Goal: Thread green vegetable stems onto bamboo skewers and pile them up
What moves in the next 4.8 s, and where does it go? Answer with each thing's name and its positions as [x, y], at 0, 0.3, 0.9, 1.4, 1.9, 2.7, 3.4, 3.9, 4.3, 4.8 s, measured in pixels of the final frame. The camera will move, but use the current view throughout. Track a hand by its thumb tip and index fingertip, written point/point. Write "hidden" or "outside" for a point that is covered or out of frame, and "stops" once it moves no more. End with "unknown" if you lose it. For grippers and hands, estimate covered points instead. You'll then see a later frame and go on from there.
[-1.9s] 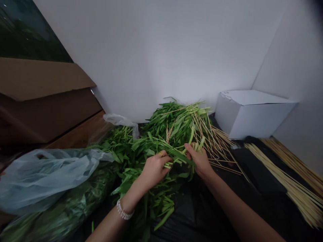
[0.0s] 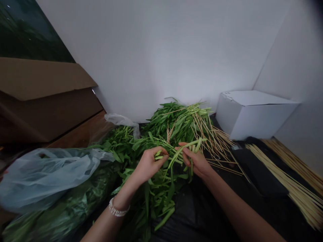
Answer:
bunch of pale green stem ends: [194, 146] [194, 146] [193, 147] [189, 150] [192, 148] [190, 149] [199, 146] [198, 147] [191, 149] [188, 153]
bunch of leafy green shoots: [156, 159] [160, 161] [156, 157] [150, 153] [137, 148] [162, 159] [115, 140] [154, 184] hidden hidden
left hand: [168, 156]/[168, 158] [173, 161]/[173, 162] [163, 155]/[165, 157] [159, 152]/[160, 155] [150, 143]/[148, 145] [167, 157]/[169, 158] [122, 129]/[126, 128] [166, 190]/[163, 164] [148, 157]/[152, 152] [175, 158]/[179, 157]
right hand: [184, 148]/[179, 145] [183, 148]/[179, 145] [182, 148]/[178, 147] [178, 151]/[174, 151] [182, 147]/[179, 149] [179, 150]/[179, 152] [190, 143]/[189, 143] [188, 145]/[187, 144] [181, 151]/[180, 150] [175, 157]/[175, 156]

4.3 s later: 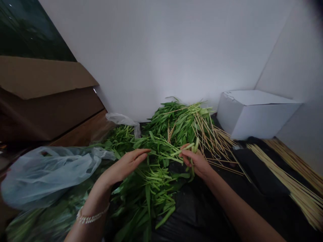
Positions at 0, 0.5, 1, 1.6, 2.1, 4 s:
left hand: [148, 155]/[153, 151] [175, 157]/[180, 156] [165, 147]/[164, 153] [155, 160]/[160, 156] [174, 161]/[176, 160] [187, 154]/[193, 145]
right hand: [182, 150]/[181, 149] [176, 156]/[176, 155] [180, 150]/[177, 149] [192, 140]/[190, 147] [190, 143]/[189, 146] unknown

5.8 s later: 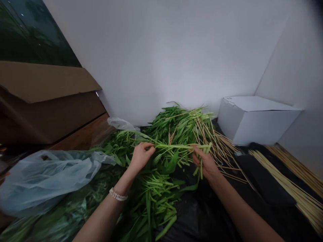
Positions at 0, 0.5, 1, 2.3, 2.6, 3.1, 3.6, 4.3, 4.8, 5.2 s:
bunch of pale green stem ends: [202, 152] [199, 153] [203, 152] [202, 153] [201, 153] [200, 153] [196, 155] stops
bunch of leafy green stalks: [160, 147] [158, 149] [158, 148] [156, 149] [159, 152] [164, 156] stops
left hand: [153, 148]/[156, 148] [144, 140]/[145, 141] unknown
right hand: [194, 147]/[191, 146] [190, 148]/[187, 148] [194, 146]/[191, 145] [195, 147]/[192, 146] [193, 149]/[190, 147] [188, 151]/[185, 149] [184, 153]/[181, 153] [184, 153]/[181, 151] [183, 155]/[179, 154] [185, 152]/[183, 152]

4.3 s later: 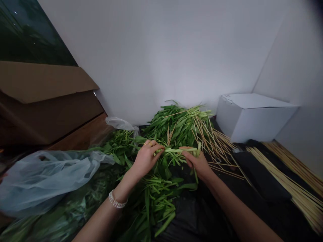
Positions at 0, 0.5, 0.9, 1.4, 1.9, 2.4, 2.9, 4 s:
bunch of pale green stem ends: [195, 153] [193, 153] [194, 153] [198, 152] [193, 154] [193, 154] [195, 153] [189, 158]
bunch of leafy green stalks: [161, 153] [164, 156] [162, 154] [137, 145] [162, 156] [163, 156] [142, 144] [163, 158]
left hand: [164, 150]/[165, 150] [166, 157]/[168, 155] [161, 151]/[161, 155] [145, 136]/[147, 134] unknown
right hand: [182, 151]/[179, 149] [181, 153]/[178, 152] [183, 150]/[181, 150] [186, 149]/[184, 147] [180, 156]/[177, 153] [180, 153]/[178, 152] [183, 153]/[180, 149] [177, 157]/[177, 162]

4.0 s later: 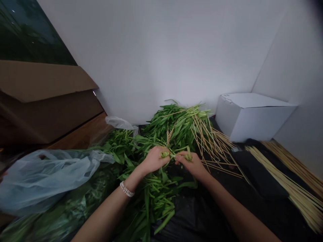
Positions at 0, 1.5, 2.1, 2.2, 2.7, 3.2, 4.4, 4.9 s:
bunch of pale green stem ends: [188, 157] [186, 158] [189, 156] [190, 155] [189, 155] [182, 158] [198, 152] [197, 152]
leafy green sprig: hidden [159, 160] [147, 162] [140, 158] [117, 167] hidden hidden hidden
left hand: [168, 157]/[169, 161] [167, 161]/[171, 150] [165, 154]/[164, 159] [157, 146]/[159, 149] [144, 169]/[152, 161] [153, 155]/[156, 153] [156, 143]/[162, 131] [148, 142]/[149, 139]
right hand: [176, 156]/[176, 161] [175, 156]/[175, 163] [180, 151]/[175, 158] [181, 149]/[176, 157] [179, 157]/[180, 157] [181, 158]/[180, 159] [188, 146]/[188, 147] [184, 150]/[186, 150]

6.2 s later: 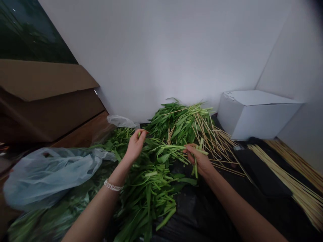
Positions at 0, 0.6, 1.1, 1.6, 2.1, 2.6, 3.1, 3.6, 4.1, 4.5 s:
bunch of leafy green stalks: [155, 147] [164, 150] [155, 147] [160, 149] [165, 152] [162, 149] [134, 137] [165, 152] [164, 151] [125, 141]
left hand: [147, 133]/[149, 135] [166, 151]/[168, 149] [150, 138]/[152, 142] unknown
right hand: [187, 146]/[186, 147] [184, 147]/[183, 147] [188, 145]/[187, 146] [188, 144]/[188, 149] [184, 146]/[185, 156] [184, 147]/[184, 149] [188, 144]/[187, 144] [181, 150]/[181, 149] [179, 152]/[179, 150] [188, 145]/[187, 147]

